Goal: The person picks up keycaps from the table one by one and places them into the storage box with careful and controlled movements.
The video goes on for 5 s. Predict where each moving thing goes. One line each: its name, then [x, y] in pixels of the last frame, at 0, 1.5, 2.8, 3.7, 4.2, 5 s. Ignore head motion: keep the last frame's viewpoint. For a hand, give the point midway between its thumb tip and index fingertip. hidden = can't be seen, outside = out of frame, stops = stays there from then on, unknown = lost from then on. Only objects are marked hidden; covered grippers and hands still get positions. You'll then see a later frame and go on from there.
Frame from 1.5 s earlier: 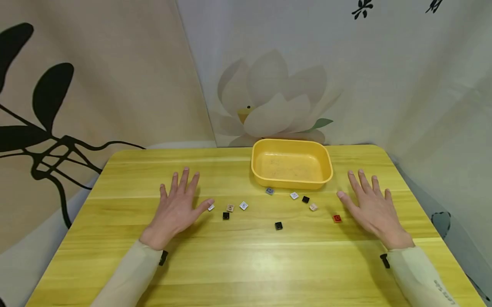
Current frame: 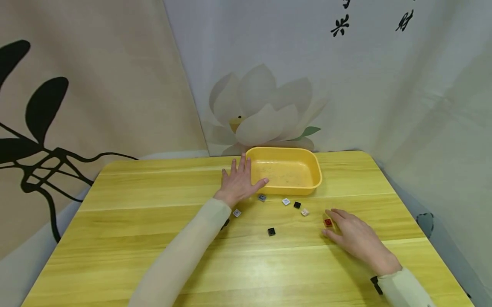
yellow plastic storage box: [283, 171] [275, 172] [275, 173] [251, 173] stops
red keycap: [327, 223] [304, 175] [267, 184] stops
right hand: [319, 221] [298, 179] [309, 168] [284, 170] [288, 168] [301, 198]

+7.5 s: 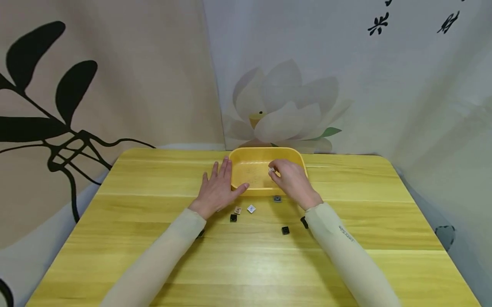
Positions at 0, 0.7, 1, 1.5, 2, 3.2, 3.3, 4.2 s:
pale pink keycap: [272, 170] [270, 173] [268, 181] stops
black keycap: [285, 230] [285, 230] [285, 230] [285, 230] [285, 230] hidden hidden [282, 202]
right hand: [265, 171] [262, 174] [264, 171] [270, 187] [272, 220] [280, 235] [280, 234] [275, 203]

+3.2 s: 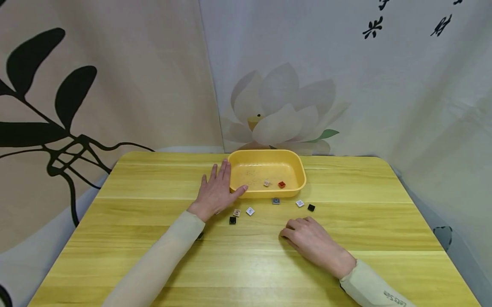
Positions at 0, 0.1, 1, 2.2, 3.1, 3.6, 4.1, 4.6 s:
black keycap: hidden hidden [280, 204] [265, 170] stops
right hand: [279, 237] [279, 236] [274, 205] [259, 171] [258, 172] [261, 169] [275, 174] [299, 187]

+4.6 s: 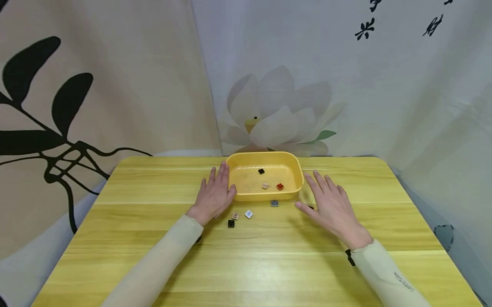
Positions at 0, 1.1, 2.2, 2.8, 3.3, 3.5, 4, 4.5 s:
black keycap: [311, 207] [309, 211] [306, 199] [295, 185] [283, 175] [281, 173] [277, 172] [275, 172]
right hand: [296, 189] [301, 212] [299, 200] [288, 186] [276, 177] [274, 175] [270, 174] [268, 174]

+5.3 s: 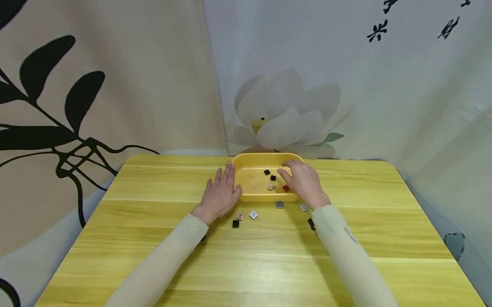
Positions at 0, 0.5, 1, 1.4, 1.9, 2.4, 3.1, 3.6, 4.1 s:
white keycap: [304, 207] [304, 207] [304, 207] [304, 207] [304, 207] [305, 212] [307, 213] [305, 208] [299, 198]
right hand: [275, 168] [287, 170] [298, 182] [301, 193] [294, 209] [297, 213] [300, 213] [296, 210] [289, 200]

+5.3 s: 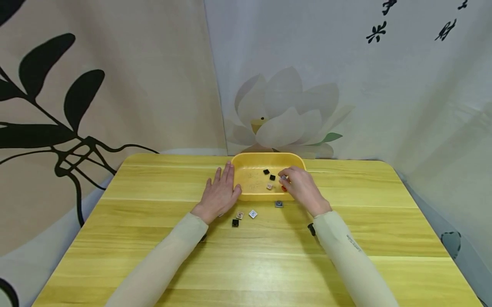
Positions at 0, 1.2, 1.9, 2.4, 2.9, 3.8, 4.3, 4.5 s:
left hand: [231, 174] [231, 175] [231, 174] [232, 175] [231, 172] [221, 189] [223, 205] [221, 211]
right hand: [274, 179] [271, 175] [295, 172] [296, 179] stops

